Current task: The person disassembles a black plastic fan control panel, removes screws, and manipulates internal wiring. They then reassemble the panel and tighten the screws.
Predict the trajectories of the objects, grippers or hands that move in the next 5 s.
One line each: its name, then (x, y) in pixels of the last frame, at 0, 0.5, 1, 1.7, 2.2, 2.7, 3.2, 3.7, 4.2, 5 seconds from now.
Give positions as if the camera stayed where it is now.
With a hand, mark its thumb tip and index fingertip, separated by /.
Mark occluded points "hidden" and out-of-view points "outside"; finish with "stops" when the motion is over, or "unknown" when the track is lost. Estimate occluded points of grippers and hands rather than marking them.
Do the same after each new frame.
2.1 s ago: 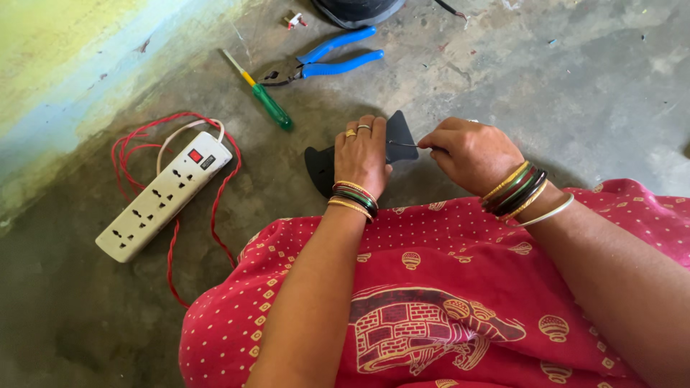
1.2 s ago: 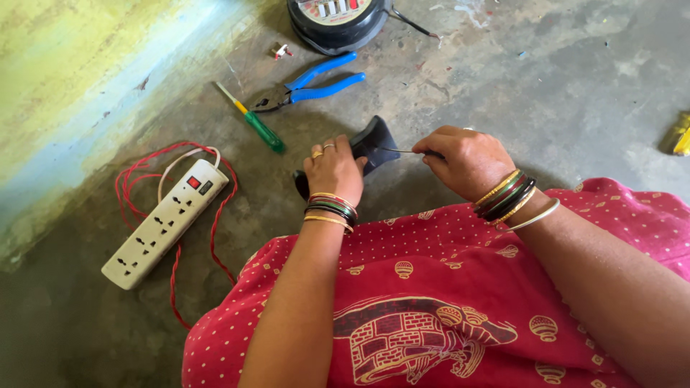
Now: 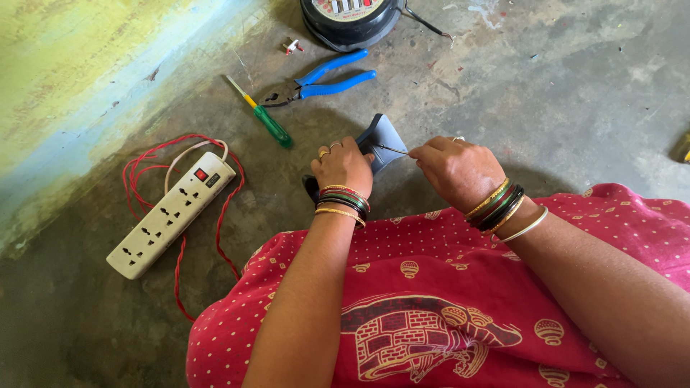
right hand: (420, 164)/(414, 155) (427, 163)/(421, 158) (412, 167)/(424, 153) (425, 158)/(429, 152) (417, 161)/(430, 150) (406, 160)/(426, 157) (401, 160)/(424, 162) (421, 156)/(430, 155) (416, 161)/(424, 153) (405, 169)/(417, 161)

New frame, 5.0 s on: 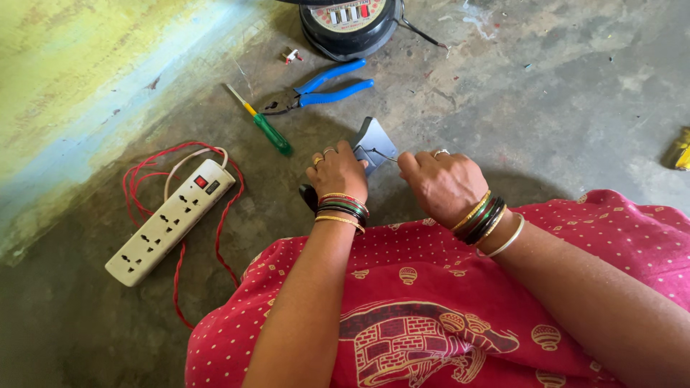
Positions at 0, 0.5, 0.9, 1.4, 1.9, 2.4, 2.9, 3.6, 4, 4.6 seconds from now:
black plastic panel with LEDs and red switch: (351, 165) (352, 164) (353, 164) (350, 163) (300, 121) (283, 129) (289, 128) (305, 130) (313, 129) (346, 138)
screwdriver with dark purple handle: (405, 165) (410, 162) (407, 166) (415, 158) (419, 167) (390, 168) (388, 160) (399, 165) (410, 161) (405, 155)
left hand: (364, 162)/(345, 153) (365, 162)/(345, 151) (365, 163)/(347, 151) (361, 162)/(342, 149) (301, 134)/(279, 115) (279, 142)/(259, 123) (289, 140)/(266, 122) (311, 141)/(290, 123) (316, 139)/(296, 125) (346, 143)/(324, 125)
right hand: (402, 176)/(415, 169) (404, 170)/(416, 157) (398, 167)/(415, 165) (412, 158)/(424, 161) (417, 179)/(417, 161) (411, 179)/(387, 166) (406, 169)/(379, 158) (400, 175)/(395, 161) (399, 167)/(403, 155) (408, 166)/(404, 154)

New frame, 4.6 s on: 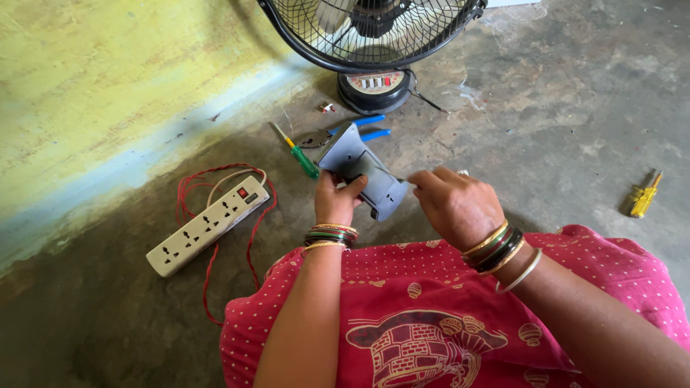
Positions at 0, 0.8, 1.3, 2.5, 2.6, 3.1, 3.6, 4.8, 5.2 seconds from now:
black plastic panel with LEDs and red switch: (364, 175) (368, 179) (370, 180) (399, 180) (406, 174) (407, 177) (408, 177) (401, 185) (400, 165)
screwdriver with dark purple handle: (418, 184) (396, 180) (402, 180) (452, 188) (463, 170) (462, 175) (465, 173) (436, 173) (443, 164)
left hand: (365, 178)/(347, 162) (372, 185)/(356, 163) (373, 188)/(358, 166) (373, 184)/(366, 162) (348, 165)/(358, 158) (365, 175)/(362, 153) (359, 168)/(363, 155) (372, 196)/(372, 177) (380, 171)/(350, 139)
right hand: (420, 193)/(418, 184) (407, 189)/(394, 175) (397, 185)/(394, 173) (445, 188)/(437, 180) (452, 185)/(450, 168) (452, 178)/(451, 161) (454, 180)/(455, 162) (430, 196)/(430, 178) (430, 189)/(436, 167)

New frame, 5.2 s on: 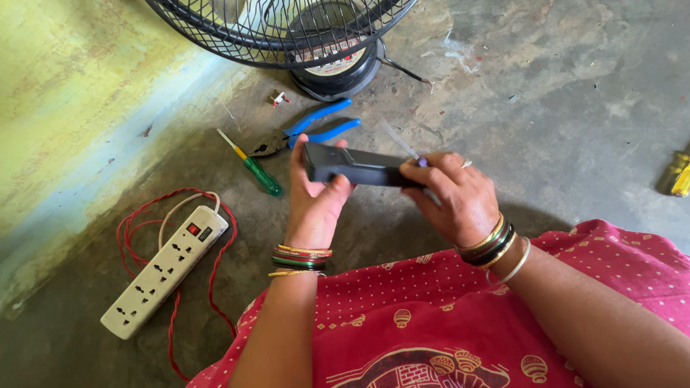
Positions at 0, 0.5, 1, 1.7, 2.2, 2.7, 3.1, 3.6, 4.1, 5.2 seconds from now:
black plastic panel with LEDs and red switch: (367, 168) (372, 183) (374, 179) (378, 165) (378, 167) (389, 153) (406, 134) (413, 119) (408, 121) (355, 156)
screwdriver with dark purple handle: (419, 161) (411, 184) (418, 160) (426, 180) (424, 182) (430, 178) (434, 170) (440, 159) (444, 175) (434, 216)
left hand: (342, 183)/(305, 141) (346, 183)/(349, 144) (355, 182)/(353, 149) (359, 183)/(360, 163) (361, 178)/(361, 166) (387, 209)/(376, 193) (390, 198)/(378, 173) (381, 192)/(375, 168) (373, 201)/(367, 175) (365, 239)/(354, 223)
right hand: (408, 193)/(409, 169) (394, 222)/(390, 176) (392, 225)/(406, 166) (412, 189)/(408, 178) (409, 189)/(404, 182) (419, 178)/(417, 173) (430, 166)/(417, 162) (432, 161)/(423, 150) (430, 196)/(426, 155) (424, 238)/(408, 189)

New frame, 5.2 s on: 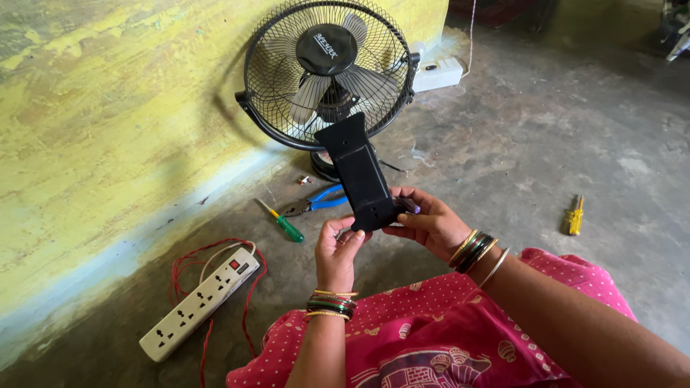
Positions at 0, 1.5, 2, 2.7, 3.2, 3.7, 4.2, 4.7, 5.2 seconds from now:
black plastic panel with LEDs and red switch: (359, 174) (353, 200) (371, 196) (372, 199) (372, 207) (373, 207) (375, 211) (369, 208) (362, 199)
left hand: (361, 232)/(354, 222) (358, 216)/(349, 205) (339, 204)/(333, 197) (335, 210)/(332, 206) (344, 218)/(338, 214) (356, 226)/(332, 185) (360, 230)/(337, 191) (353, 227)/(329, 192) (344, 222)/(318, 194)
right hand: (401, 216)/(390, 192) (394, 211)/(388, 199) (413, 191)/(403, 191) (418, 186)/(403, 191) (412, 190)/(403, 198) (415, 191)/(401, 200) (413, 192)/(400, 202) (403, 202)/(396, 202) (407, 200)/(396, 195)

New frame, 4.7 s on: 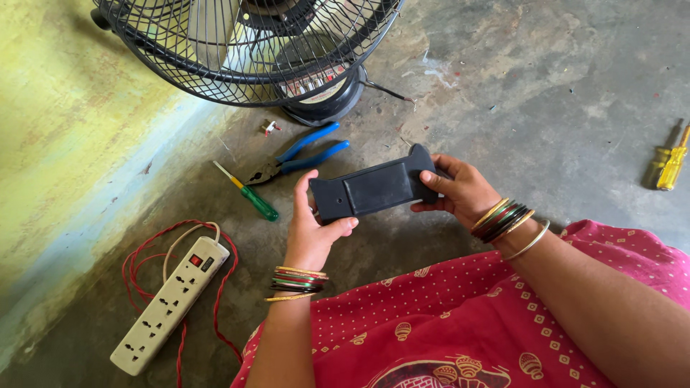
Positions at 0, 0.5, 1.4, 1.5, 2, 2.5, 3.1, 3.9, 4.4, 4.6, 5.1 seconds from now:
black plastic panel with LEDs and red switch: (374, 186) (362, 178) (377, 172) (378, 173) (373, 181) (393, 192) (396, 203) (358, 178) (366, 177) (366, 177) (373, 177)
screwdriver with dark purple handle: (438, 172) (431, 171) (438, 172) (439, 173) (436, 173) (437, 153) (438, 157) (398, 193) (396, 196) (397, 196) (398, 188)
left hand: (353, 221)/(315, 172) (340, 215)/(303, 173) (356, 229)/(315, 172) (358, 231)/(318, 175) (339, 229)/(308, 167) (347, 228)/(328, 159) (329, 196)/(354, 202) (340, 224)/(311, 171) (346, 222)/(323, 164) (345, 222)/(325, 164) (348, 219)/(337, 163)
right hand: (424, 172)/(415, 167) (428, 178)/(413, 163) (440, 162)/(424, 156) (440, 163)/(425, 158) (440, 153)/(417, 167) (461, 141)/(440, 160) (455, 168)/(438, 185) (404, 205)/(381, 181) (403, 203)/(383, 191) (407, 203)/(385, 190) (407, 197)/(387, 182)

